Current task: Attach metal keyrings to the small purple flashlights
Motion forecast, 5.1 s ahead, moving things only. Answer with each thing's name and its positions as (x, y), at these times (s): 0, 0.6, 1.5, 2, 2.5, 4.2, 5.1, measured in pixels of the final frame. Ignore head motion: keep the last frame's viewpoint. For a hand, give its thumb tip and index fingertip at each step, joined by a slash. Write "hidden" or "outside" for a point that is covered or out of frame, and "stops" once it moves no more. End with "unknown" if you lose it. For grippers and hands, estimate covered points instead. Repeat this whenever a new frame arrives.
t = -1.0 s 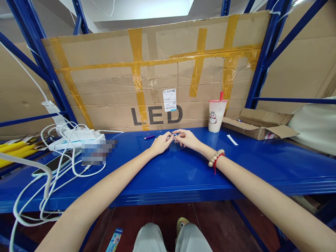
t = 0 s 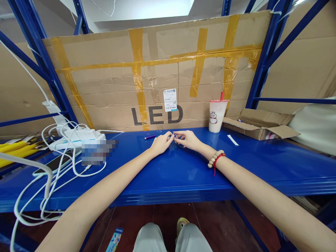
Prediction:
right hand: (174, 140)/(171, 134) (173, 140)/(170, 137) (174, 140)/(174, 143) (174, 141)/(174, 143) (173, 141)/(174, 146) (175, 141)/(174, 143) (175, 138)/(178, 143)

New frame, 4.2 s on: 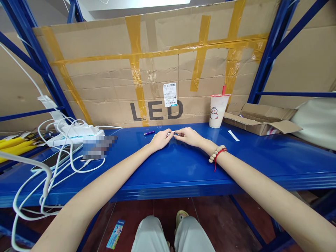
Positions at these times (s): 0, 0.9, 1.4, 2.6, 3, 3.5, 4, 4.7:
right hand: (175, 136)/(174, 138) (175, 134)/(177, 138) (175, 131)/(175, 134) (176, 131)/(176, 135) (176, 131)/(175, 134) (176, 130)/(174, 131) stops

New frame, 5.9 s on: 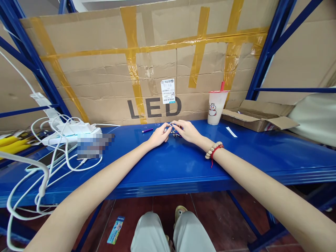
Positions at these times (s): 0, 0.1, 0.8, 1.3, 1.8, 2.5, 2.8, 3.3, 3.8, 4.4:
left hand: (173, 128)/(172, 129) (173, 128)/(172, 129) (173, 128)/(171, 131) (173, 128)/(171, 130) (174, 128)/(172, 130) (175, 130)/(172, 137) (175, 130)/(173, 136) (175, 130)/(173, 129) stops

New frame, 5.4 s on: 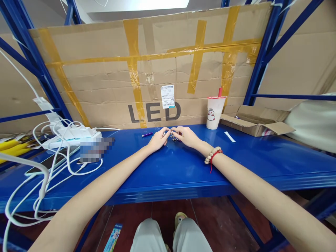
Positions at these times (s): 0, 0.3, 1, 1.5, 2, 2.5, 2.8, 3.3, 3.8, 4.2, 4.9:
right hand: (173, 133)/(171, 135) (173, 133)/(173, 137) (173, 131)/(171, 134) (174, 127)/(169, 128) (174, 128)/(169, 128) (172, 129)/(169, 131) stops

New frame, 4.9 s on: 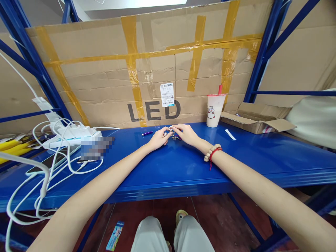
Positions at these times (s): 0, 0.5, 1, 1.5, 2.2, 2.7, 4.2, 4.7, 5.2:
right hand: (172, 128)/(170, 131) (172, 130)/(170, 133) (172, 131)/(171, 134) (172, 132)/(172, 137) (173, 134)/(172, 136) (175, 136)/(174, 137) (174, 132)/(175, 136) stops

